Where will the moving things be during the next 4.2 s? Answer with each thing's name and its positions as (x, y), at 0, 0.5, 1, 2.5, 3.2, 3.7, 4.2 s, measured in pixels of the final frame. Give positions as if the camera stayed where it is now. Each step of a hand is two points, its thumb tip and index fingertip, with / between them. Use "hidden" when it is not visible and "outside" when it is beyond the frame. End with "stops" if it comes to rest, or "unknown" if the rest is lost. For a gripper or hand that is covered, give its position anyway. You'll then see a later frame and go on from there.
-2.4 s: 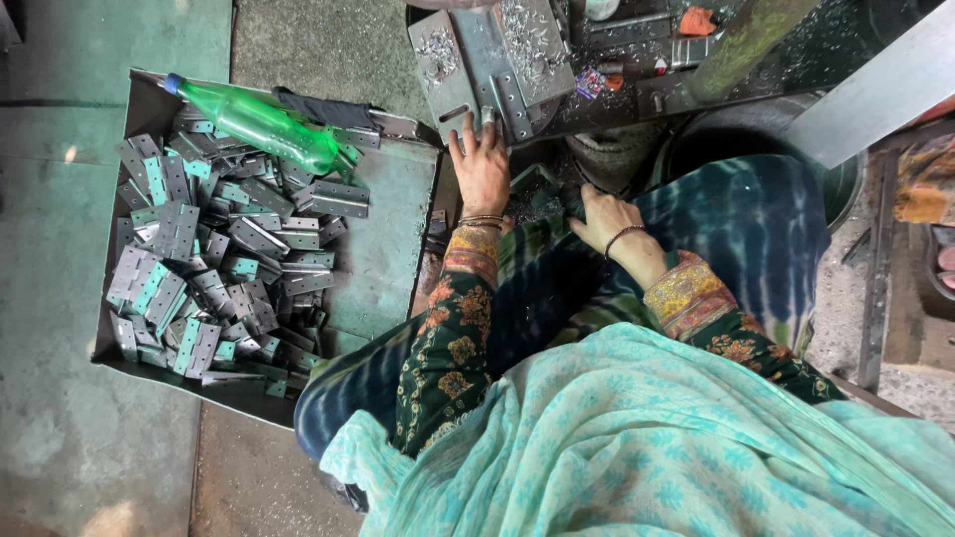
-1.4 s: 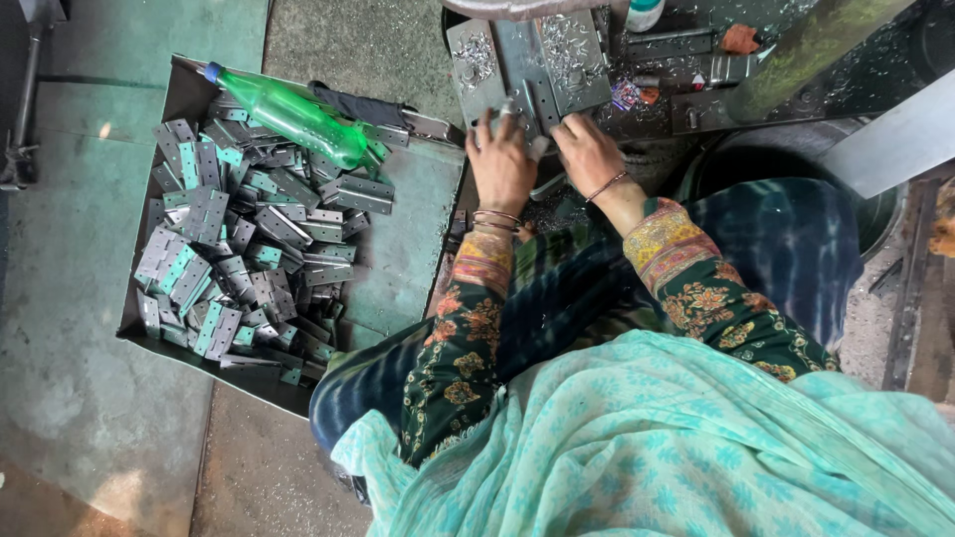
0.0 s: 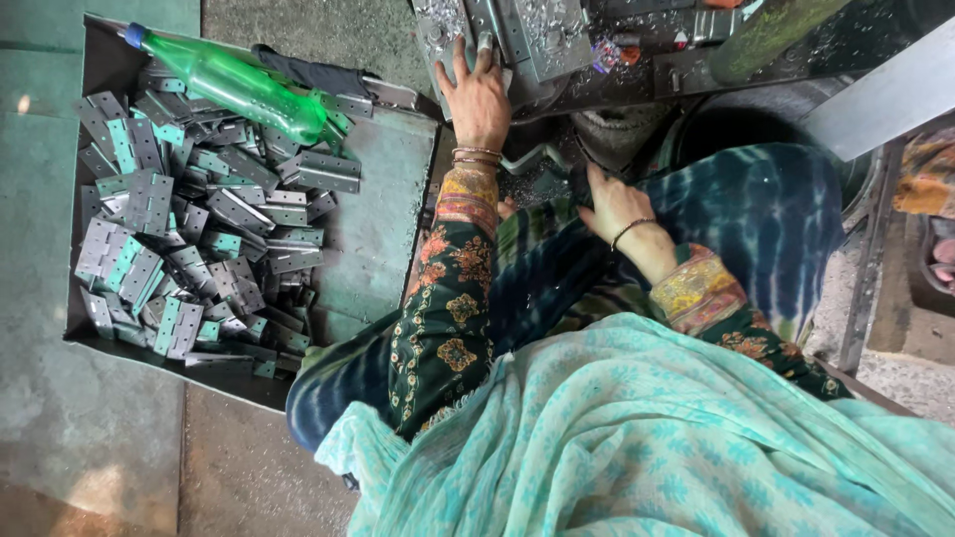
steel butt hinge: (494, 30) (497, 32) (496, 31) (496, 32) (489, 12) (489, 14) outside
left hand: (493, 79)/(493, 63) (506, 72)/(493, 53) (509, 72)/(497, 57) (504, 74)/(492, 59) (498, 60)/(485, 48) (498, 63)/(489, 54) (494, 51)/(484, 43)

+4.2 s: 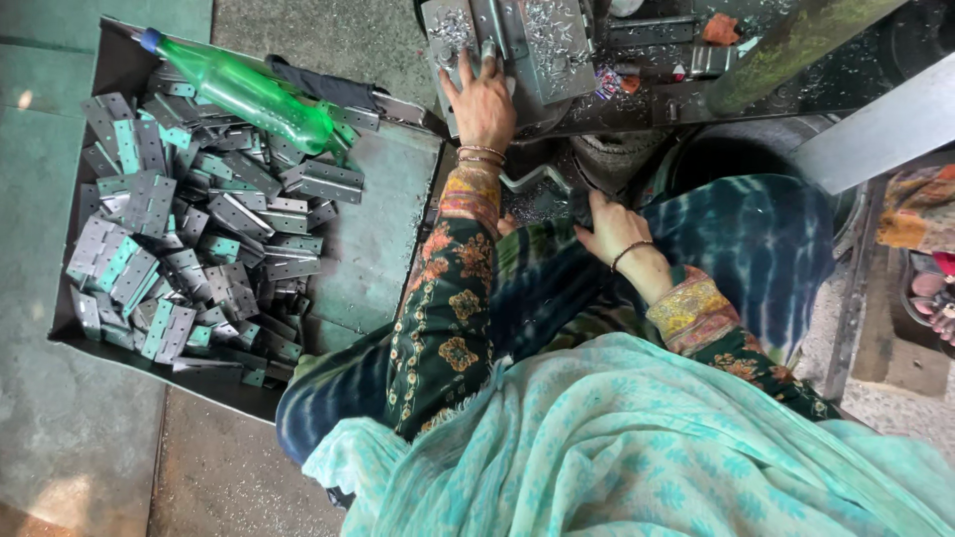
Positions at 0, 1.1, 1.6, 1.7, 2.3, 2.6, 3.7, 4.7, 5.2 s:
steel butt hinge: (327, 180) hidden hidden hidden hidden (293, 198) (448, 111) (500, 120) (502, 125)
left hand: (505, 82)/(496, 73) (493, 213)/(477, 208) (429, 180)/(424, 157) (419, 184)/(412, 161) (371, 188)/(355, 178) (343, 184)/(300, 196) (489, 112)/(444, 79) (535, 153)/(520, 146) (525, 168)/(515, 157)
right hand: (579, 231)/(597, 203) (589, 229)/(607, 183) (590, 228)/(608, 183) (590, 228)/(607, 184) (592, 236)/(609, 191) (584, 236)/(597, 194) (572, 241)/(590, 197) (578, 242)/(598, 205) (577, 240)/(596, 203)

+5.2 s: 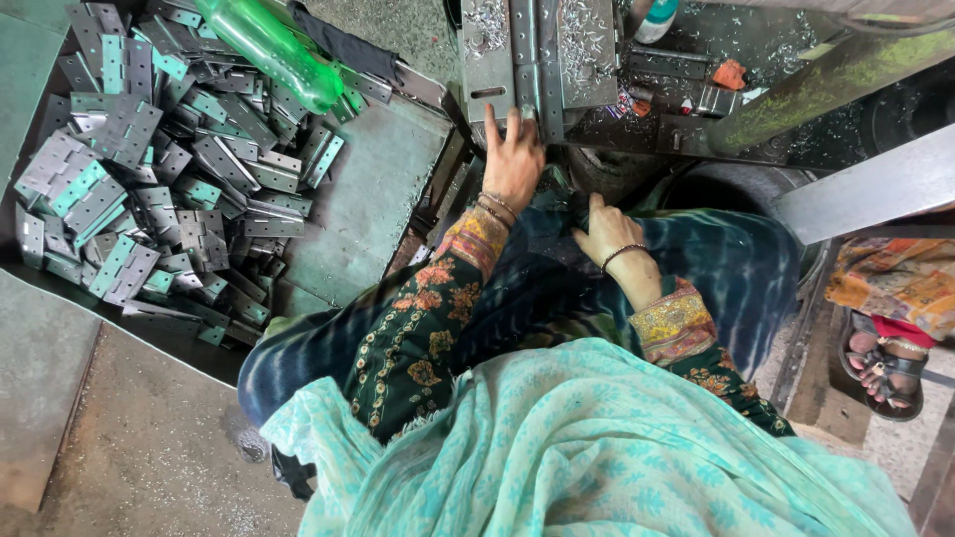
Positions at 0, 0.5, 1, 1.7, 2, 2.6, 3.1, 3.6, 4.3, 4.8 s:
steel butt hinge: (539, 101) (537, 75) (534, 60) (534, 49) (536, 36) (535, 40) (529, 37) (529, 38) (529, 16) (535, 96)
left hand: (539, 155)/(530, 144) (541, 116)/(528, 119) (541, 109)/(532, 108) (527, 99)/(526, 92) (532, 80)/(528, 73) (529, 88)/(527, 81) (523, 74)/(519, 64) (516, 64)/(516, 55) (527, 55)/(520, 37) (522, 140)/(526, 114)

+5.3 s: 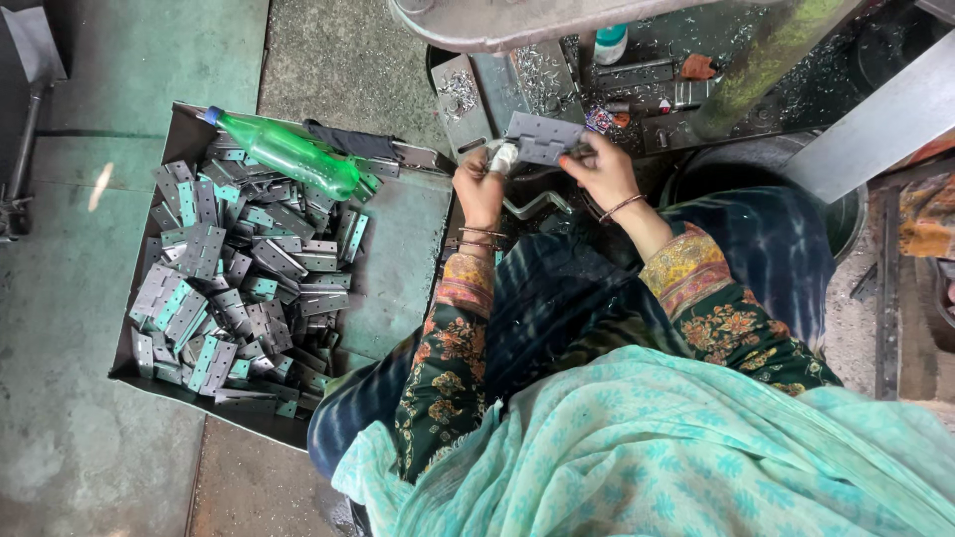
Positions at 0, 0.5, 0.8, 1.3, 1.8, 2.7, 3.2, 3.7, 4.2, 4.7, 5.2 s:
steel butt hinge: (543, 139) (509, 143) (510, 133) (511, 118) (506, 102) (503, 96) (500, 86) hidden hidden hidden hidden
steel butt hinge: hidden hidden hidden hidden hidden hidden hidden hidden (303, 284) (361, 259) (401, 231)
steel butt hinge: hidden hidden hidden hidden hidden hidden hidden hidden hidden (348, 298) (367, 302)
narrow folded steel hinge: hidden hidden hidden hidden hidden hidden hidden hidden hidden (368, 253) (412, 218)
bent metal lever with dark grip: (566, 207) (566, 207) (566, 207) (576, 227) (571, 220) (573, 223) (578, 218) (555, 205) (551, 213) (551, 209) (561, 213)
left hand: (506, 154)/(502, 148) (518, 170)/(509, 145) (525, 160)/(508, 138) (519, 148)/(508, 137) (510, 138)/(505, 129) (499, 125)/(498, 113) (499, 110)/(496, 102) (393, 190)/(380, 180) (319, 279)/(293, 287) (380, 266)/(359, 273) (414, 234)/(388, 230)
right hand: (565, 161)/(571, 142) (544, 175)/(531, 152) (551, 193)/(548, 166) (584, 260)/(601, 224) (584, 257)/(599, 222) (586, 257)/(603, 225) (584, 259)/(601, 229) (575, 255)/(595, 225) (574, 257)/(591, 223) (574, 255)/(592, 225) (579, 256)/(599, 228)

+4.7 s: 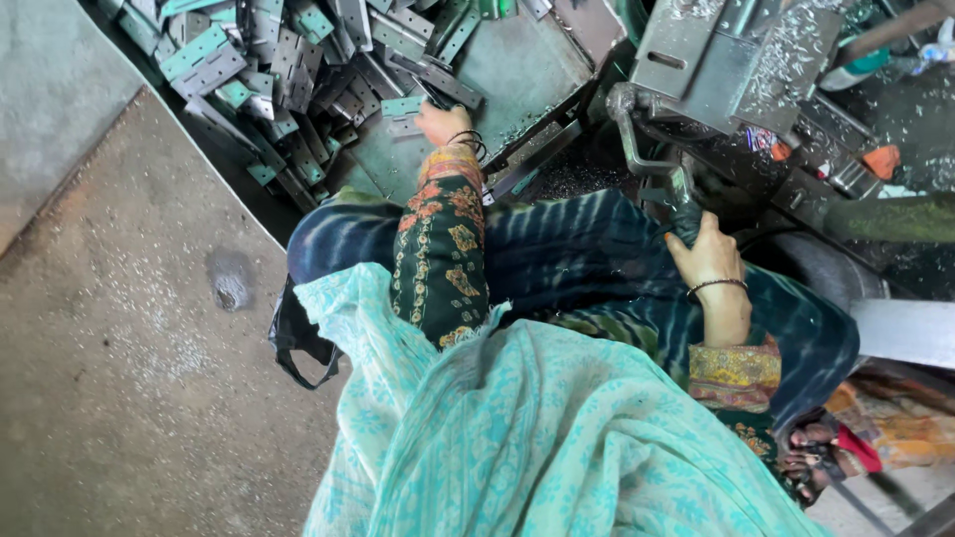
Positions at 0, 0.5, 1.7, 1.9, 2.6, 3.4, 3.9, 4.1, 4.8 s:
steel butt hinge: (437, 85) (513, 88) (729, 51) (728, 52) (729, 50) (724, 61) stops
steel butt hinge: (404, 116) (429, 135) stops
narrow folded steel hinge: (452, 84) (543, 84) (527, 108) stops
bent metal lever with dark grip: (679, 179) (688, 191) (695, 204) (683, 214) (679, 214) (686, 213) (686, 216) (692, 210) (684, 217)
left hand: (451, 106)/(425, 97) (523, 101)/(500, 77) (700, 121)/(711, 104) (702, 119)/(720, 98) (699, 117)/(723, 92) (694, 95)/(706, 71) (698, 94)/(702, 79) (701, 99)/(705, 78) (700, 100)/(702, 85)
right hand: (668, 237)/(702, 222) (671, 241)/(706, 229) (672, 251)/(708, 238) (662, 256)/(696, 241) stops

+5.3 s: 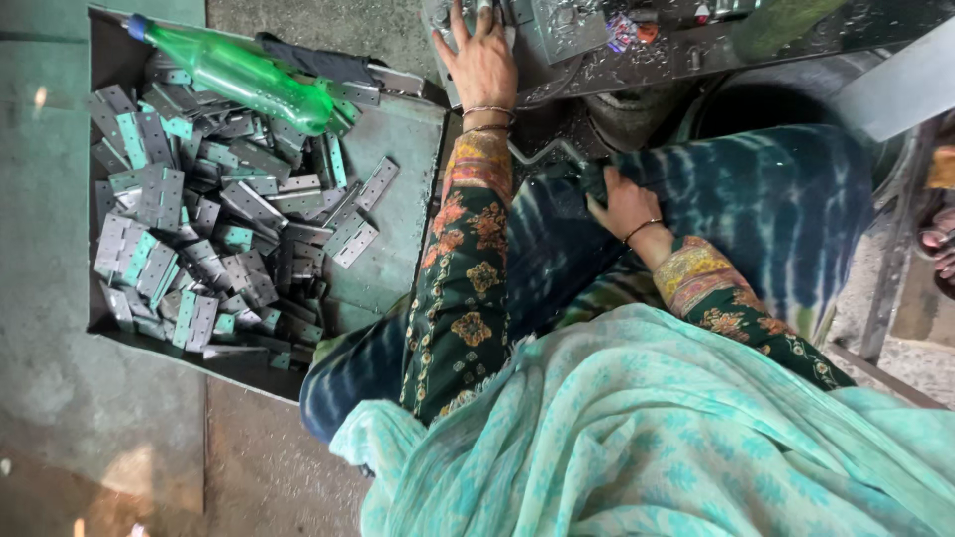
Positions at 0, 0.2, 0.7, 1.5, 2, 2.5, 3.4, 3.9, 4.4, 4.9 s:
steel butt hinge: (498, 13) (501, 14) (488, 4) (508, 64) (502, 55) (527, 60) (503, 37) (505, 24) stops
left hand: (501, 47)/(496, 29) (492, 52)/(490, 32) (487, 36)/(485, 12) (504, 120)/(499, 93) (471, 79)/(462, 68) (479, 74)/(464, 46) (511, 78)/(501, 61) (520, 66)/(500, 47) (507, 67)/(500, 45) (509, 67)/(504, 48)
right hand: (587, 204)/(608, 181) (585, 207)/(607, 183) (581, 211)/(600, 186) (583, 197)/(604, 166) (574, 166)/(595, 144) (571, 75)/(577, 67) (588, 209)/(600, 159) (589, 212)/(602, 164) stops

